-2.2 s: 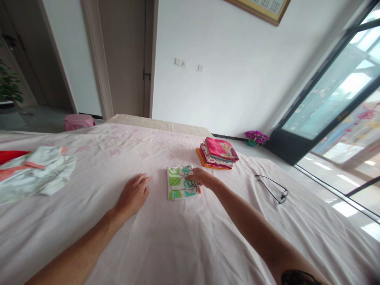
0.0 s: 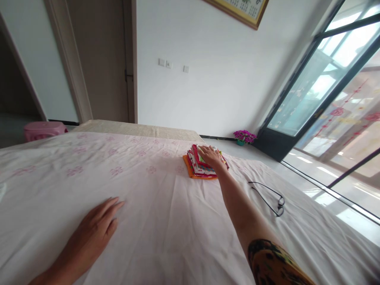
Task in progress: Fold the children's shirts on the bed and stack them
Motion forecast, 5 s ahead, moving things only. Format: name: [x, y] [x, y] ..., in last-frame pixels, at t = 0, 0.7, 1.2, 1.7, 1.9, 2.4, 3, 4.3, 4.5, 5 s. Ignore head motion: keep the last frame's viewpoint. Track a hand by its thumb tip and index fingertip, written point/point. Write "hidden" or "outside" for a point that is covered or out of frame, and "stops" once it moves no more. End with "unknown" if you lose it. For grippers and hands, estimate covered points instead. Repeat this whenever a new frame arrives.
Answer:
white cartoon shirt with orange trim: [2, 191] [2, 191] outside [65, 213] [102, 211] [106, 209] [112, 216] [100, 214] [98, 213] [92, 200]
left hand: [116, 218]/[124, 203] [100, 211]/[113, 198] outside unknown
right hand: [200, 154]/[197, 148] [159, 199]/[161, 185] [159, 202]/[160, 189] [161, 201]/[160, 190] [162, 201]/[161, 191] [161, 202]/[160, 191] [162, 203]/[160, 193] [139, 194]/[131, 181] [132, 184]/[130, 183] [163, 164]/[170, 160]

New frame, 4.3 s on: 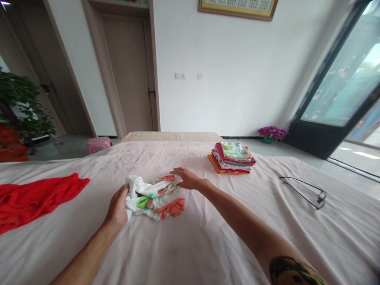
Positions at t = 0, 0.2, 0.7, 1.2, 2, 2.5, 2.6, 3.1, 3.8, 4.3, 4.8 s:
white cartoon shirt with orange trim: [154, 198] [153, 197] [160, 179] [167, 138] [173, 175] [174, 178] [173, 179] [172, 184] [167, 191] [164, 189] [163, 192]
left hand: [131, 184]/[135, 185] [130, 182]/[135, 180] [96, 149]/[99, 146] unknown
right hand: [179, 185]/[171, 175] [173, 177]/[171, 176] [203, 154]/[205, 153] [205, 133]/[207, 133] [216, 192]/[212, 193] [214, 194]/[210, 198] [216, 195]/[209, 195] [221, 198]/[215, 203] [196, 160]/[197, 162] [191, 159]/[193, 160] [174, 167]/[174, 162]

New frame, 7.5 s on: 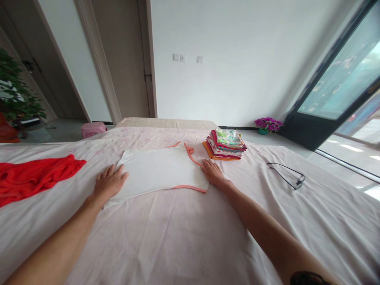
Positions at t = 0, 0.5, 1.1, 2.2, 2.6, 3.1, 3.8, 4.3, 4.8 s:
white cartoon shirt with orange trim: [160, 170] [159, 170] [160, 170] [157, 170] [156, 170] [156, 169] [153, 170] [155, 169] [155, 163]
left hand: [126, 173]/[122, 166] [125, 174]/[122, 167] [124, 173]/[122, 168] [124, 173]/[122, 168] [124, 173]/[123, 168] [127, 172]/[130, 166] [171, 199]/[183, 186] [113, 193]/[118, 193] [123, 167]/[124, 165]
right hand: [203, 167]/[203, 161] [213, 180]/[206, 179] [209, 176]/[204, 175] [199, 171]/[199, 171] [194, 171]/[191, 166] [205, 171]/[199, 163] [196, 163]/[196, 163] [192, 176]/[190, 178] [186, 157]/[186, 159]

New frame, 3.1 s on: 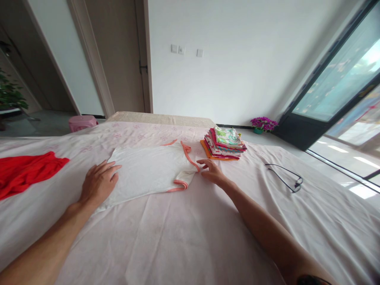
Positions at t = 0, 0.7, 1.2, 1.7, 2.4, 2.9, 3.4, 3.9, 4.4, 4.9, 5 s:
white cartoon shirt with orange trim: [150, 170] [146, 171] [149, 170] [149, 163] [150, 161] [157, 166] [156, 169] [150, 165] stops
left hand: [116, 173]/[121, 167] [166, 205]/[179, 190] [98, 199]/[105, 198] [112, 167]/[114, 165] [105, 179]/[114, 180] [141, 175]/[148, 169] [131, 165]/[129, 157] [158, 174]/[166, 170] [173, 174]/[183, 168] [174, 176]/[183, 172] [174, 177]/[183, 172]
right hand: [202, 172]/[197, 163] [194, 164]/[194, 164] [189, 179]/[187, 180] [183, 157]/[183, 158] [191, 166]/[187, 168] [175, 175]/[169, 167] [184, 162]/[182, 156] [192, 159]/[186, 155] [186, 165]/[183, 166] [190, 157]/[190, 159] [193, 158]/[194, 163]

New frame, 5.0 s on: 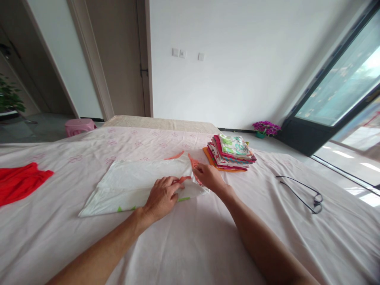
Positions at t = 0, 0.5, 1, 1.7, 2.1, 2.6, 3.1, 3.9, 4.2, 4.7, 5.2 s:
white cartoon shirt with orange trim: [146, 184] [146, 183] [147, 182] [146, 183] [146, 183] [156, 183] [155, 183] [155, 183] [155, 183] [152, 184] [150, 186]
left hand: [174, 194]/[184, 188] [185, 188]/[180, 189] [186, 184]/[180, 186] [185, 175]/[184, 178] [181, 184]/[186, 177] [159, 183]/[159, 171] [141, 176]/[140, 165] [139, 175]/[139, 165] [133, 170]/[135, 166] [119, 163]/[123, 156] [106, 171]/[108, 169]
right hand: [195, 171]/[197, 176] [192, 184]/[192, 182] [193, 183]/[193, 182] [187, 176]/[192, 184] [190, 177]/[192, 175] [192, 175]/[196, 175] [185, 154]/[188, 151] [186, 155]/[184, 155] [186, 159]/[186, 161] [184, 161]/[182, 158] [192, 168]/[187, 169]

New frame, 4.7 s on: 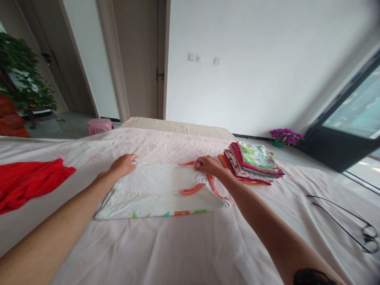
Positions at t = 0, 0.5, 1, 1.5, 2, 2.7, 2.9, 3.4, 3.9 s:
white cartoon shirt with orange trim: [165, 190] [164, 193] [166, 196] [167, 197] [169, 198] [171, 196] [169, 195] [166, 196] [160, 198]
left hand: [134, 165]/[138, 158] [123, 173]/[125, 171] [116, 189]/[125, 182] [117, 195]/[127, 195] [156, 193]/[158, 193] [167, 189]/[167, 177] [152, 189]/[149, 175] [124, 186]/[117, 177] [123, 188]/[109, 191]
right hand: [199, 168]/[197, 165] [208, 177]/[203, 178] [212, 186]/[206, 186] [213, 188]/[207, 189] [196, 189]/[194, 189] [179, 192]/[180, 178] [192, 186]/[192, 174] [200, 180]/[200, 172] [189, 191]/[187, 176]

